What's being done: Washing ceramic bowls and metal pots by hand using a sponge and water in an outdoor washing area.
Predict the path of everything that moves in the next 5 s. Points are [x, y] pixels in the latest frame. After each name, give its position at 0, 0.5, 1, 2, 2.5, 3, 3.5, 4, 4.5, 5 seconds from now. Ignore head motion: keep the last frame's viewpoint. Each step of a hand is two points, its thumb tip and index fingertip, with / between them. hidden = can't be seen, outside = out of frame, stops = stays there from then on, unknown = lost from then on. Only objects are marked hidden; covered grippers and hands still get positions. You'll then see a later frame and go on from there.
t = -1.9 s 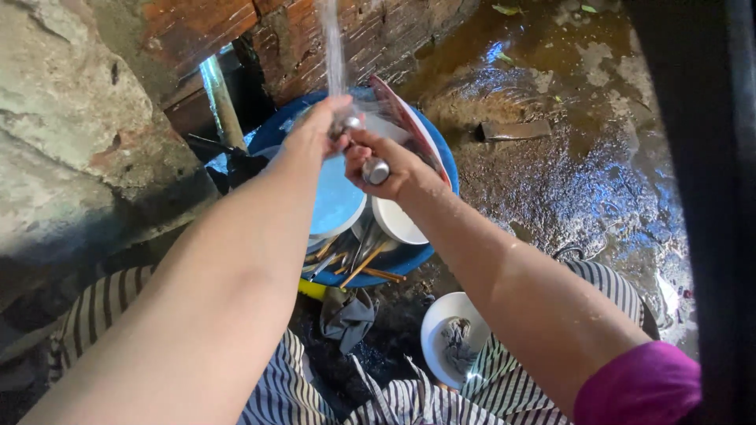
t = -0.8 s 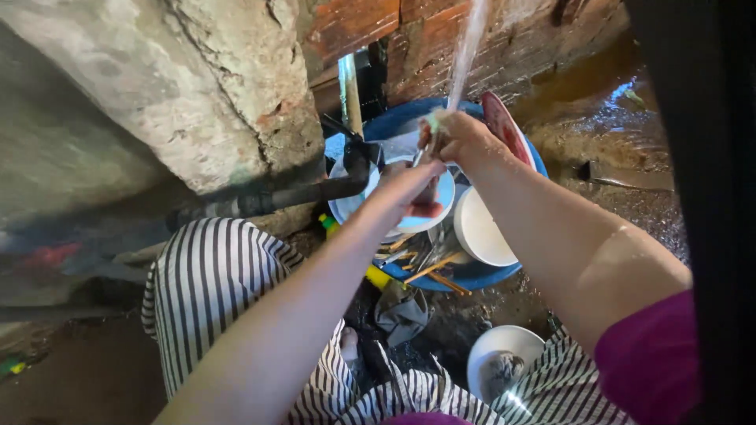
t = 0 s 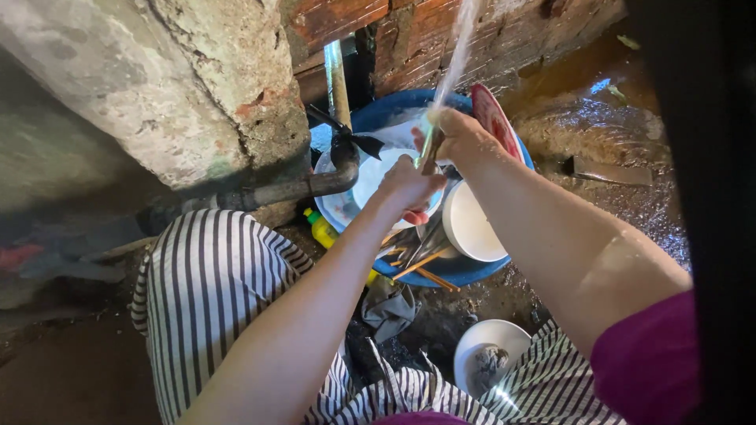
shiny metal pestle: [430, 151] [433, 151] [429, 148] [429, 144] [435, 140] [439, 148] [432, 142] [439, 140] [442, 150] [443, 141]
left hand: [444, 178]/[420, 176] [443, 143]/[444, 158] [453, 164]/[442, 175] [429, 129]/[444, 147] [458, 147]/[422, 152] [444, 133]/[451, 147] [444, 146]/[433, 140] [430, 127]/[450, 140] [444, 188]/[420, 142] [439, 126]/[444, 135]
right hand: [429, 109]/[426, 111] [436, 106]/[433, 110] [435, 105]/[432, 109] [437, 108]/[430, 111] [438, 107]/[431, 111] [440, 122]/[435, 123] [430, 120]/[425, 126] [453, 104]/[443, 109] [460, 102]/[448, 111] [467, 95]/[451, 106]

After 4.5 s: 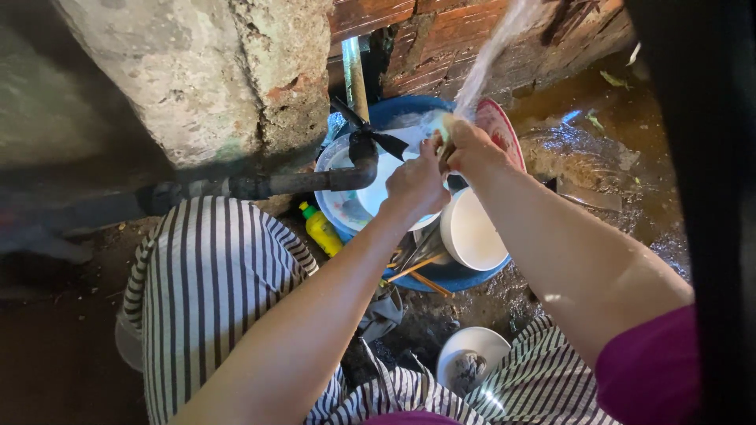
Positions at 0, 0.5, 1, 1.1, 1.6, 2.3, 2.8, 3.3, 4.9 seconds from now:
shiny metal pestle: [443, 153] [443, 145] [441, 149] [439, 145] [435, 142] [433, 134] [425, 139] [422, 142] [499, 116]
left hand: [441, 192]/[423, 143] [446, 129]/[449, 139] [452, 188]/[424, 169] [459, 175]/[431, 163] [434, 182]/[419, 170] [438, 104]/[441, 113] [430, 105]/[437, 124] [437, 107]/[436, 117] [522, 78]/[516, 103]
right hand: [464, 109]/[452, 116] [468, 103]/[452, 111] [435, 126]/[428, 129] [435, 126]/[429, 127] [438, 111]/[438, 111] [430, 141]/[453, 141] [425, 136]/[421, 145] [412, 144]/[413, 152] [503, 121]/[480, 127]

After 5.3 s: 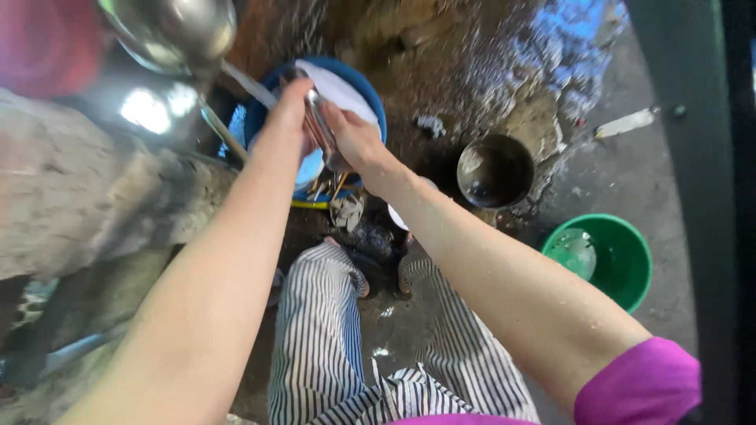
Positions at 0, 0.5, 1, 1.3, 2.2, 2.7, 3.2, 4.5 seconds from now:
shiny metal pestle: [317, 118] [348, 42] outside outside outside [378, 37] hidden outside
left hand: [307, 74]/[318, 87] [334, 25]/[330, 41] outside [311, 6]/outside outside [363, 57]/[360, 57] [368, 62]/[337, 69] [326, 171]/[337, 165]
right hand: [329, 103]/[321, 112] [355, 79]/[340, 88] [400, 119]/[389, 129] [408, 105]/[392, 111] [416, 105]/[400, 107] [396, 66]/[383, 104] [404, 104]/[393, 126] outside/[317, 14]

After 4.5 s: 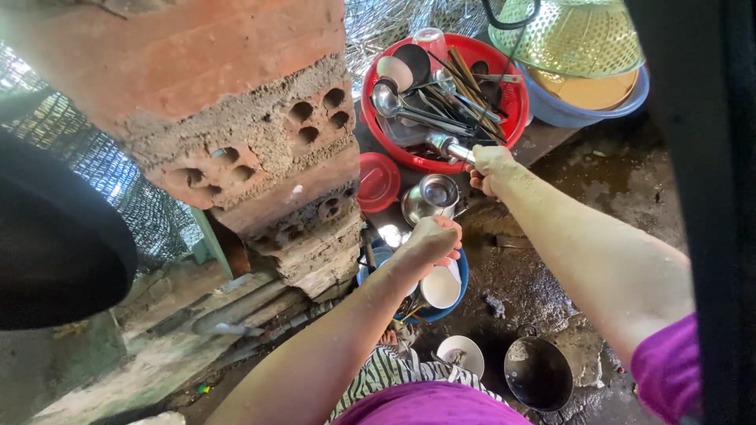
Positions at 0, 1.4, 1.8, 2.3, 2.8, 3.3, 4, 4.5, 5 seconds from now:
shiny metal pestle: [455, 149] [484, 149] [511, 145] [511, 145] [511, 145] hidden hidden hidden hidden
left hand: [455, 233]/[459, 233] [464, 261]/[466, 260] [477, 286]/[483, 288] [514, 337]/[517, 331] outside/[557, 421] [551, 408]/[552, 409] [550, 424]/[549, 414] [499, 363]/[499, 366] [472, 348]/[475, 351]
right hand: [473, 148]/[470, 160] [513, 151]/[504, 163] [532, 259]/[527, 261] [561, 418]/[555, 409] outside outside outside/[563, 424] [523, 408]/[515, 396] [487, 357]/[479, 349]

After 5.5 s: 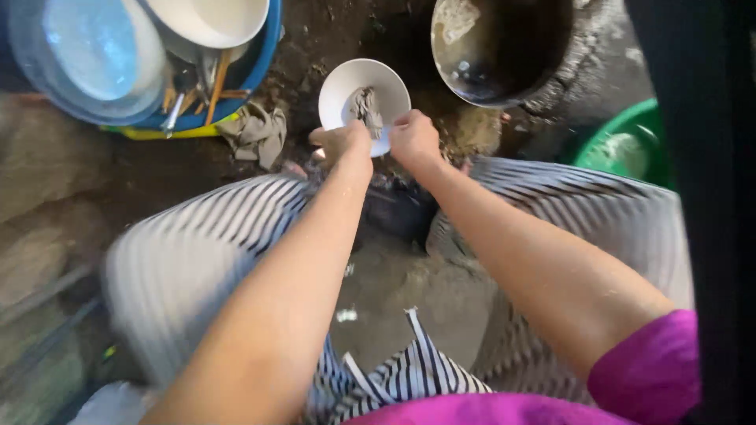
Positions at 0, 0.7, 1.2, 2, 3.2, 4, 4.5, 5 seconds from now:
white ceramic bowl: [364, 106] [385, 135] [506, 59] [492, 66] [470, 66] [474, 30] [468, 42] [493, 24]
gray dishwashing cloth: [367, 112] [383, 204] [483, 114] [471, 137] [495, 120] [476, 115] [476, 120] [532, 69]
left hand: [358, 128]/[335, 132] [354, 149]/[358, 141] [464, 64]/[476, 11] [456, 33]/[448, 15] [457, 15]/[450, 3] outside outside outside
right hand: [395, 128]/[395, 125] [377, 140]/[385, 122] [476, 57]/[489, 48] [452, 91]/[456, 72] [474, 67]/[469, 53] [445, 55]/[446, 51] [442, 67]/[455, 73] [537, 20]/[559, 10]

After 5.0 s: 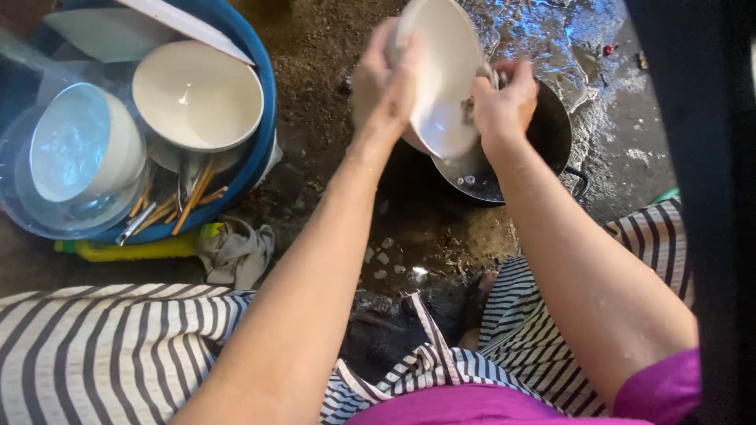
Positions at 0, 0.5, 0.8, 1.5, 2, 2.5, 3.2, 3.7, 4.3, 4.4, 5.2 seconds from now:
white ceramic bowl: [439, 77] [442, 118] [466, 138] [421, 124] [403, 90] [416, 128] [418, 135] [412, 123] [403, 124] [412, 134] [416, 96]
gray dishwashing cloth: [484, 87] [494, 72] [493, 95] [491, 139] [454, 111] [412, 43] [482, 133] [489, 123] [413, 65] [418, 49] [479, 125]
left hand: [410, 38]/[396, 24] [417, 142]/[432, 140] [407, 175]/[414, 170] [369, 61]/[415, 75] [356, 48]/[372, 55] [390, 56]/[418, 66] [373, 72]/[405, 82] [355, 62]/[384, 73] [388, 66]/[401, 83] [396, 63]/[409, 91] [384, 56]/[387, 45]
right hand: [483, 76]/[502, 63] [505, 41]/[505, 35] [495, 86]/[476, 95] [471, 96]/[451, 101] [464, 91]/[457, 93] [414, 48]/[405, 30] [465, 108]/[454, 111] [477, 77]/[456, 88] [413, 68]/[420, 44] [422, 40]/[419, 28] [457, 96]/[443, 95]

